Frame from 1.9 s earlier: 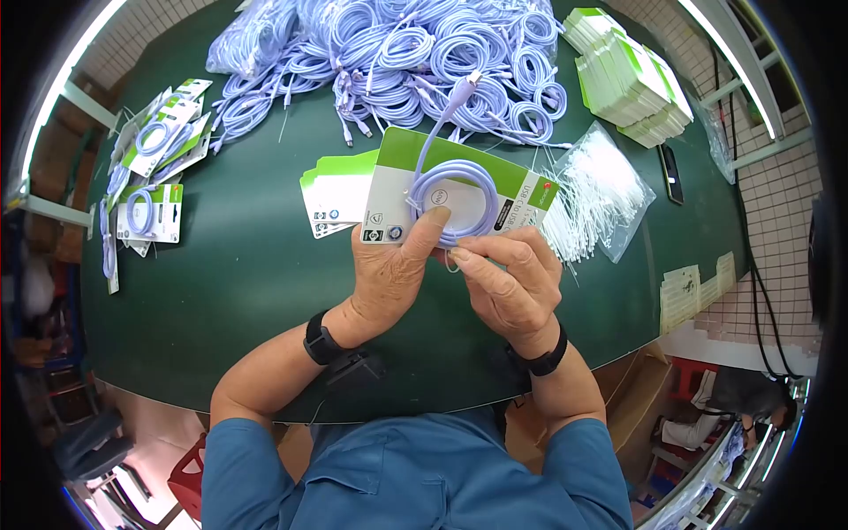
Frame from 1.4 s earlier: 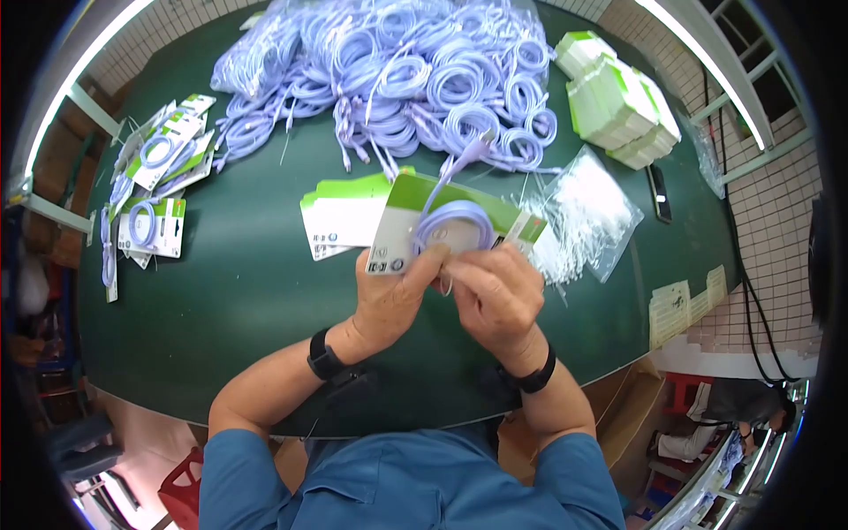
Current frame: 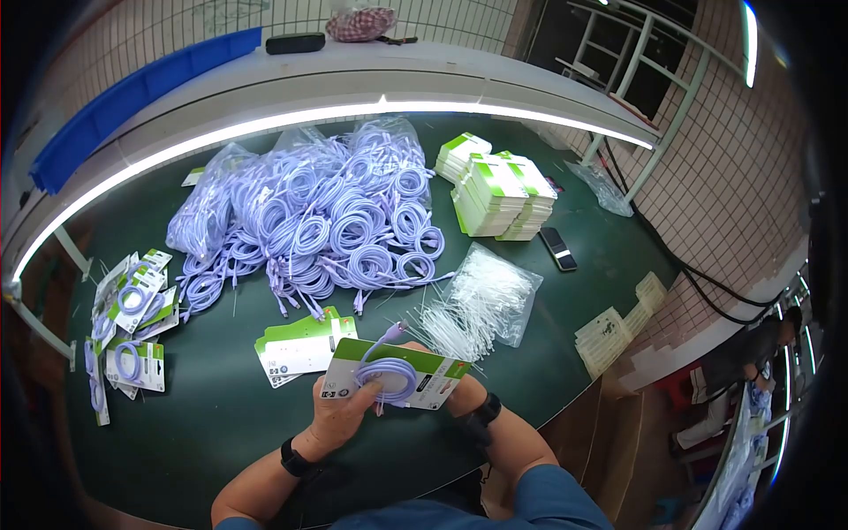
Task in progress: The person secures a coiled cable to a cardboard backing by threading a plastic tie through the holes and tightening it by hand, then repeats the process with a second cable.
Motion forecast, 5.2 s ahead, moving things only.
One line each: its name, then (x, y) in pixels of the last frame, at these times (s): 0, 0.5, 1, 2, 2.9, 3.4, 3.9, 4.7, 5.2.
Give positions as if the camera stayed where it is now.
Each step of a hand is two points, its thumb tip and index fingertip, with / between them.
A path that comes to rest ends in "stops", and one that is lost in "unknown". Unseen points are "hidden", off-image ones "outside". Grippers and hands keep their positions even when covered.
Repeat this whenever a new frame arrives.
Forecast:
green and white cardboard backing: (395, 375) (393, 376) (396, 376) (389, 381) (381, 369) (381, 367) (364, 367) (355, 376) (352, 376)
coiled lavender cable: (387, 379) (386, 379) (393, 381) (387, 393) (374, 367) (371, 368) (351, 368) (355, 387) (351, 385)
white plastic zip tie: hidden hidden hidden hidden hidden hidden (357, 388) (352, 366) (348, 367)
left hand: (376, 383)/(375, 371) (375, 384)/(374, 374) (380, 383)/(380, 370) (382, 401)/(377, 380) (374, 379)/(363, 355) (375, 379)/(362, 350) (332, 381)/(291, 340) (338, 381)/(348, 348) (337, 389)/(340, 379)
right hand: (389, 368)/(361, 362) (399, 369)/(365, 371) (383, 352)/(378, 351) (379, 365)/(379, 374) (384, 379)/(372, 363) (392, 343)/(378, 349) (386, 366)/(380, 341) (366, 385)/(361, 371) (362, 383)/(371, 374)

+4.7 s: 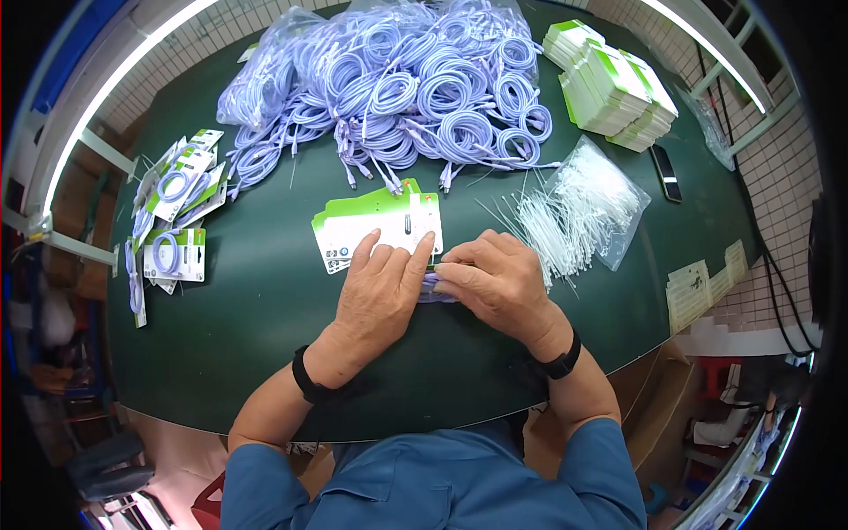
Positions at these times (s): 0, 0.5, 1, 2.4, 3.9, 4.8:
green and white cardboard backing: (435, 272) (430, 272) (428, 269) (435, 271) (466, 310) (464, 303)
coiled lavender cable: (432, 286) (426, 283) (428, 280) (426, 280) (457, 316) (456, 311)
white plastic zip tie: (432, 258) (426, 259) (428, 255) hidden (458, 286) (454, 282)
white plastic zip tie: hidden hidden hidden hidden (504, 239) (461, 251)
left hand: (410, 275)/(430, 234) (408, 285)/(414, 274) (410, 282)/(412, 272) (407, 277)/(403, 273) (435, 316)/(437, 308) (433, 311)/(440, 299)
right hand: (446, 286)/(445, 267) (441, 282)/(455, 273) (443, 279)/(457, 273) (518, 225)/(524, 223) (501, 218)/(499, 215) (454, 246)/(456, 246)

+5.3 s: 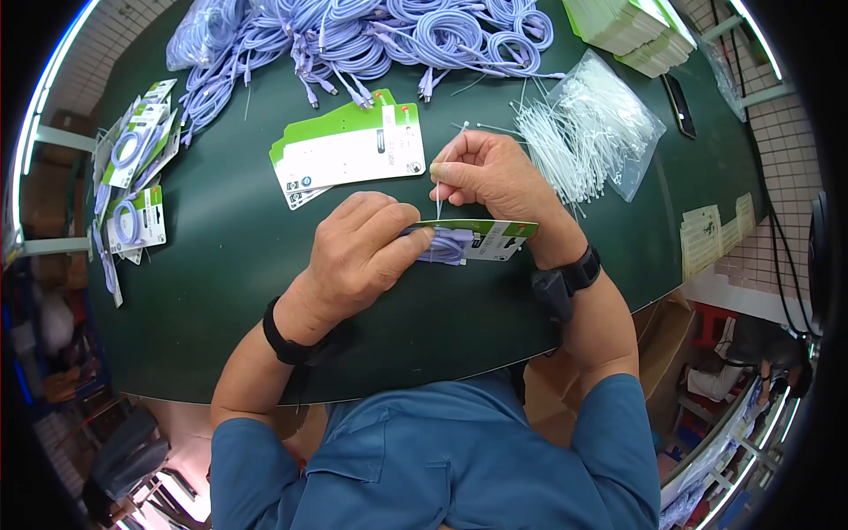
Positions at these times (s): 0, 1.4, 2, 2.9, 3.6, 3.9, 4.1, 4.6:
green and white cardboard backing: (453, 236) (446, 238) (444, 250) (425, 244) (413, 235) (413, 235) (415, 238) (415, 251)
coiled lavender cable: (443, 246) (439, 249) (430, 258) (416, 249) (405, 239) (405, 239) (407, 243) (409, 252)
white plastic zip tie: (441, 176) (436, 248) (428, 226) (419, 209) (410, 200) stops
left hand: (413, 246)/(422, 229) (419, 246)/(416, 242) (413, 241)/(408, 237) (402, 233)/(397, 221) (392, 225)/(387, 214) (393, 225)/(388, 215) (396, 227)/(393, 215) (401, 233)/(397, 219)
right hand: (433, 169)/(437, 169) (439, 207)/(431, 207) (431, 211)/(418, 210) (446, 236)/(438, 212) (436, 212)/(437, 202) (435, 216)/(435, 202) (434, 216)/(431, 201) (420, 213)/(422, 207)

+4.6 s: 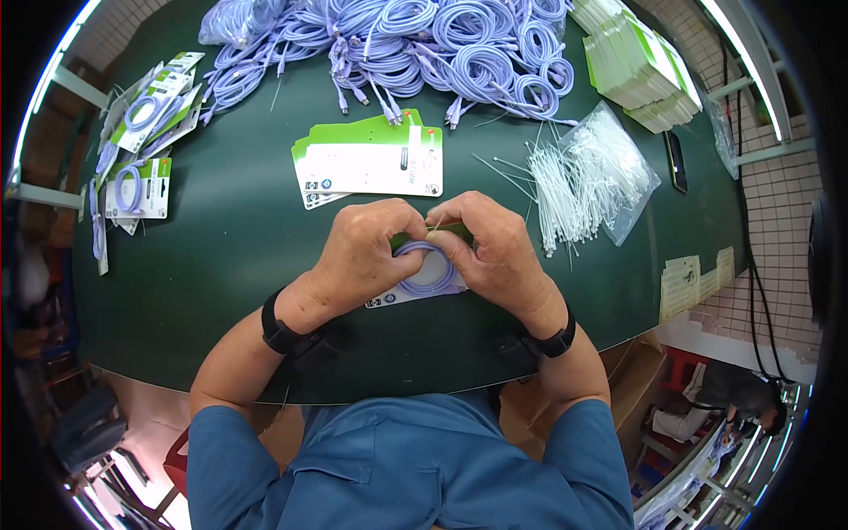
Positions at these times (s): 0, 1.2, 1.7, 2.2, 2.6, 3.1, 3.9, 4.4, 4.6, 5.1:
green and white cardboard backing: (429, 268) (433, 269) (434, 273) (438, 255) (427, 242) (435, 238) stops
coiled lavender cable: (424, 268) (429, 267) (432, 269) (435, 251) (425, 238) (432, 234) stops
white plastic zip tie: (436, 224) (448, 221) (435, 209) (459, 191) (447, 158) (454, 143) (435, 198) (451, 214) (455, 216) (455, 220)
left hand: (417, 249)/(416, 235) (418, 249)/(421, 234) (414, 249)/(421, 236) (413, 228)/(419, 210) (406, 208)/(412, 187) (410, 207)/(418, 189) (419, 206)/(429, 186) (418, 214)/(436, 200) (414, 212)/(435, 200) (410, 209)/(432, 197)
right hand: (440, 233)/(443, 228) (437, 248)/(434, 222) (440, 232)/(444, 222) (439, 205)/(451, 196) (424, 167)/(442, 159) (432, 146)/(459, 145) (439, 227)/(426, 208) (456, 253)/(439, 238) (461, 243)/(451, 235) (460, 240)/(465, 249)

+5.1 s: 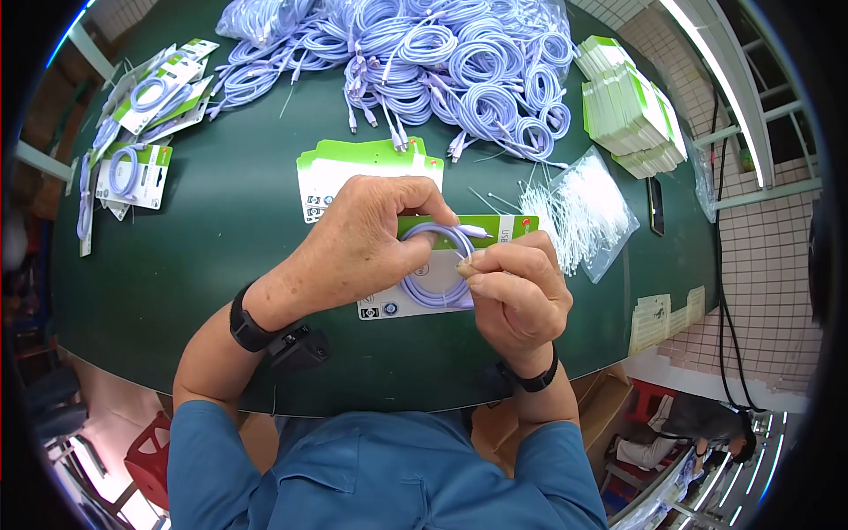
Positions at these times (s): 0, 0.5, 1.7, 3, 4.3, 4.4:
green and white cardboard backing: (445, 265) hidden (446, 267) (470, 299) (461, 290) (454, 276)
coiled lavender cable: (437, 265) hidden (438, 266) (453, 299) (455, 298) (443, 281)
white plastic zip tie: (462, 252) (460, 248) (456, 234) (459, 270) (447, 250) (449, 234)
right hand: (462, 270)/(471, 279) (457, 262)/(470, 274) (453, 258)/(456, 240) (457, 273)/(462, 250) (463, 241)/(461, 243) (475, 227)/(469, 226)

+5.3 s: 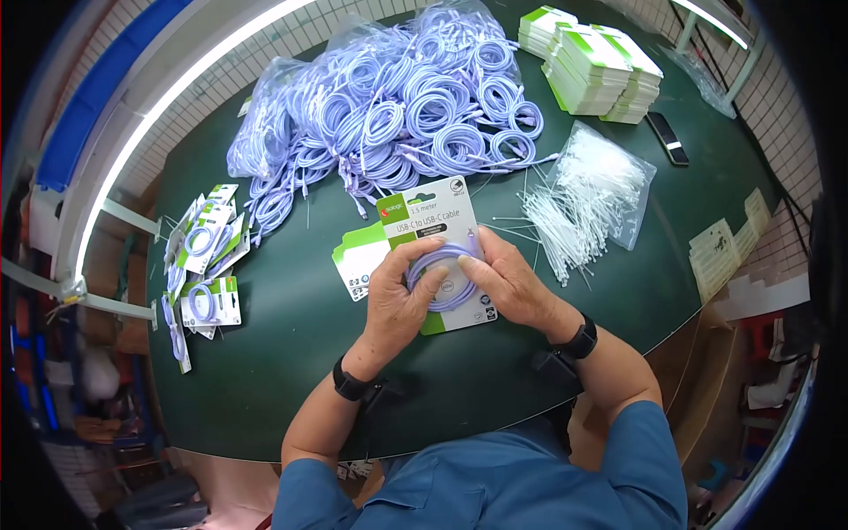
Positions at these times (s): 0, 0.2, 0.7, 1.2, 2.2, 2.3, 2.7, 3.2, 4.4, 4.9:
green and white cardboard backing: (440, 256) (438, 256) (439, 258) (434, 265) (448, 248) (446, 251) (469, 226) (442, 251) (422, 261) (389, 243)
coiled lavender cable: (443, 276) (442, 276) (444, 278) (440, 285) (454, 266) (453, 268) (471, 244) (437, 263) (428, 268) (399, 254)
left hand: (442, 268)/(437, 243) (451, 262)/(437, 246) (447, 266)/(438, 250) (441, 266)/(436, 248) (465, 303)/(473, 295) (469, 302)/(473, 297) (456, 287)/(442, 268) (420, 274)/(400, 230) (410, 261)/(398, 240) (379, 252)/(365, 238)
right hand: (462, 260)/(448, 239) (459, 258)/(451, 245) (455, 258)/(454, 251) (449, 263)/(448, 253) (466, 240)/(460, 234) (463, 242)/(461, 238) (484, 220)/(478, 220) (502, 213)/(507, 175) (495, 228)/(495, 215) (505, 240)/(512, 235)

